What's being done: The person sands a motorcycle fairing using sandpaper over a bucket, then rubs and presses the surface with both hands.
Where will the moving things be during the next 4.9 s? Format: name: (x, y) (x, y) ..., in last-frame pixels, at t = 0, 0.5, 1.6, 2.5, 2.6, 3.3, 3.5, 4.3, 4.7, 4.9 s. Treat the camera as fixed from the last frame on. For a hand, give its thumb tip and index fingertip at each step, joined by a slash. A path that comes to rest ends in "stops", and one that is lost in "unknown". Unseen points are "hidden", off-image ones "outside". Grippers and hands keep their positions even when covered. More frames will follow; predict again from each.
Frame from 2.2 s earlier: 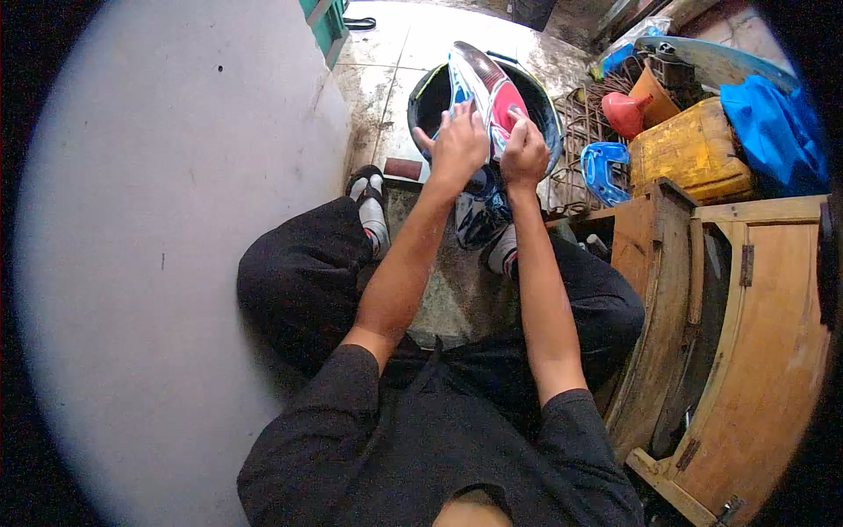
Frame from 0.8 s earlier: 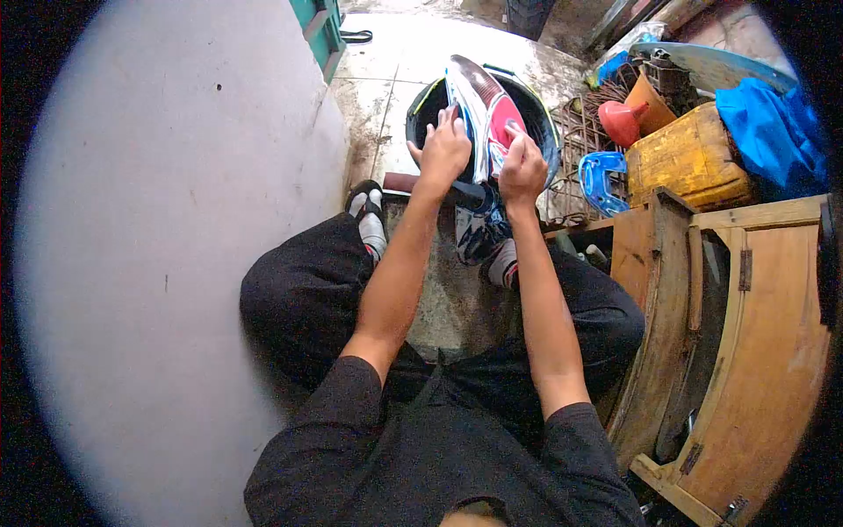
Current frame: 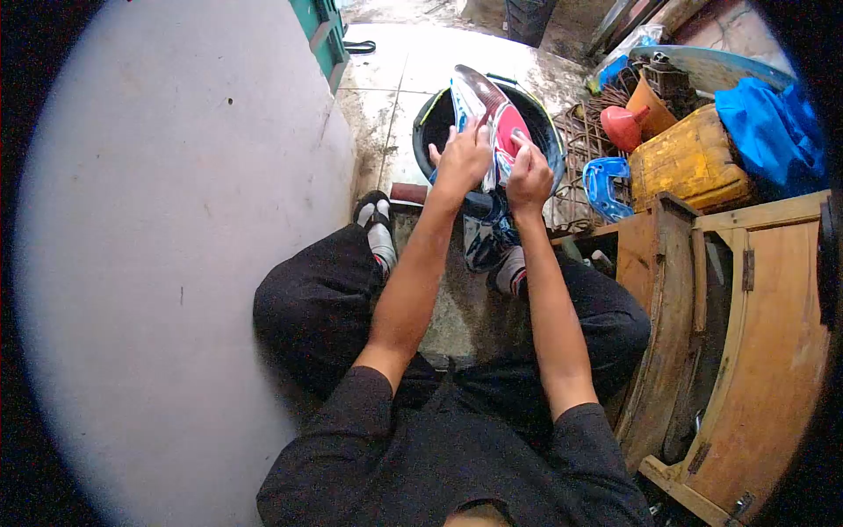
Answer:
small piece of brown sandpaper: (460, 114) (461, 110) (475, 111) (478, 166) (473, 162) (477, 145) (453, 141) (460, 141) (481, 141) (463, 135)
left hand: (481, 131)/(471, 121) (462, 119)/(454, 105) (472, 120)/(467, 116) (478, 181)/(465, 164) (470, 175)/(457, 162) (478, 160)/(466, 141) (461, 155)/(450, 139) (464, 154)/(455, 142) (479, 157)/(469, 139) (468, 151)/(459, 134)

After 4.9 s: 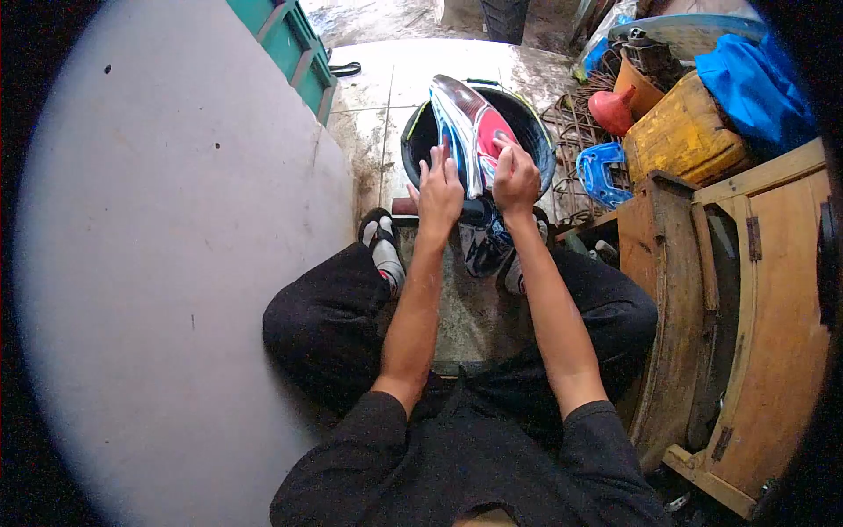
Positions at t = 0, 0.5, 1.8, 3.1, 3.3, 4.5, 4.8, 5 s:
small piece of brown sandpaper: (445, 145) (462, 169) (425, 179) (424, 171) (455, 167) (427, 163) (451, 158) (437, 162)
left hand: (452, 159)/(442, 144) (467, 189)/(455, 164) (434, 193)/(423, 174) (438, 184)/(431, 162) (457, 184)/(447, 159) (433, 176)/(427, 159) (456, 175)/(445, 153) (440, 177)/(434, 157)

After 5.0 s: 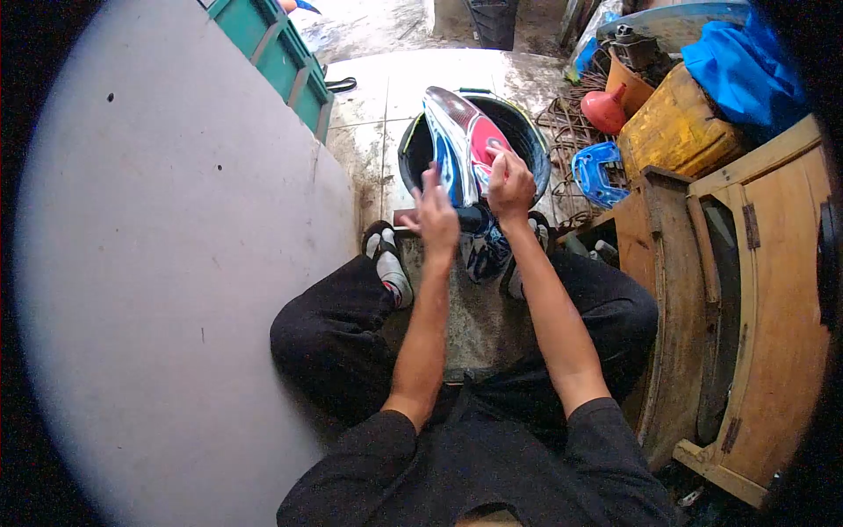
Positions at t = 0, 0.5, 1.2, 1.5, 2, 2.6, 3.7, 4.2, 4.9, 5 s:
small piece of brown sandpaper: (433, 173) (437, 168) (430, 169) (466, 164) (448, 164) (418, 180) (435, 187) (444, 182) (457, 161) (447, 155)
left hand: (437, 188)/(430, 168) (440, 183)/(434, 162) (435, 184)/(428, 163) (468, 185)/(454, 164) (454, 181)/(440, 161) (427, 194)/(416, 173) (444, 204)/(430, 183) (450, 202)/(438, 177) (460, 178)/(454, 155) (453, 168)/(445, 149)

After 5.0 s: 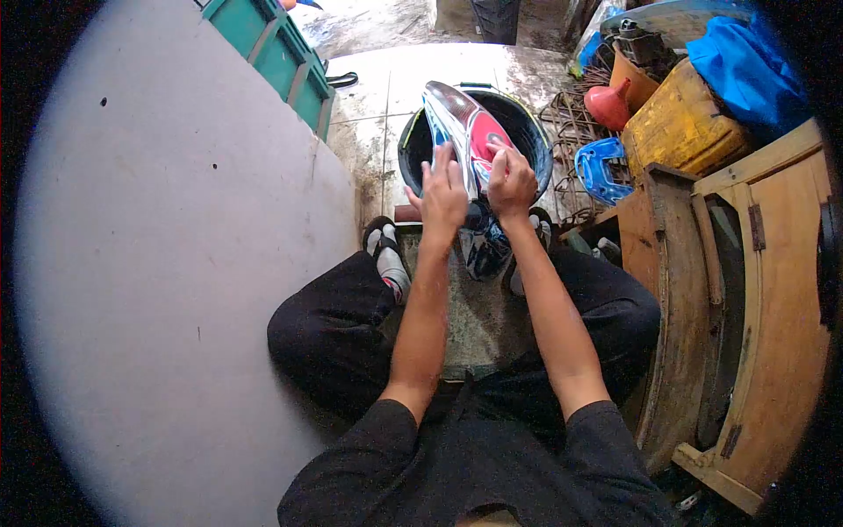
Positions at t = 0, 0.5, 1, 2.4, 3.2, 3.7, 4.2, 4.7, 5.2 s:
red, white and blue motorcycle fairing: (466, 138) (464, 138) (466, 138) (483, 144) (477, 139) (478, 138) (482, 137) (490, 136) (483, 141)
small piece of brown sandpaper: (447, 150) (438, 146) (438, 143) (454, 114) (457, 153) (447, 134) (441, 126) (467, 115) (441, 84)
left hand: (453, 164)/(445, 144) (444, 157)/(436, 140) (444, 151)/(436, 135) (461, 127)/(448, 113) (476, 169)/(453, 150) (465, 135)/(441, 126) (459, 127)/(439, 123) (480, 123)/(463, 109) (445, 80)/(436, 80)
right hand: (502, 150)/(493, 146) (501, 151)/(491, 146) (502, 152)/(492, 146) (508, 149)/(498, 153) (503, 135)/(506, 138) (503, 135)/(510, 136) (510, 135)/(509, 138) (531, 132)/(520, 144) (528, 131)/(518, 143)

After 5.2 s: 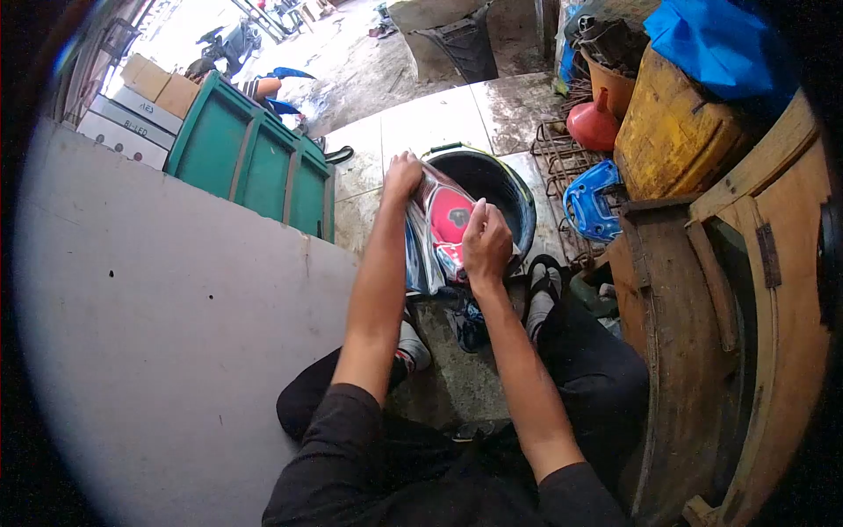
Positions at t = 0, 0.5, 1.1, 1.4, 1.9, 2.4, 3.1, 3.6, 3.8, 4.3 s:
small piece of brown sandpaper: (410, 157) (401, 170) (404, 160) (400, 164) (402, 166) (391, 181) (394, 172) (398, 169) (400, 174) (402, 175)
left hand: (410, 154)/(406, 153) (407, 168)/(394, 165) (407, 158)/(404, 161) (407, 161)/(395, 161) (409, 164)/(398, 167) (398, 179)/(395, 182) (390, 170)/(391, 173) (394, 167)/(396, 170) (401, 172)/(400, 174) (403, 173)/(401, 176)

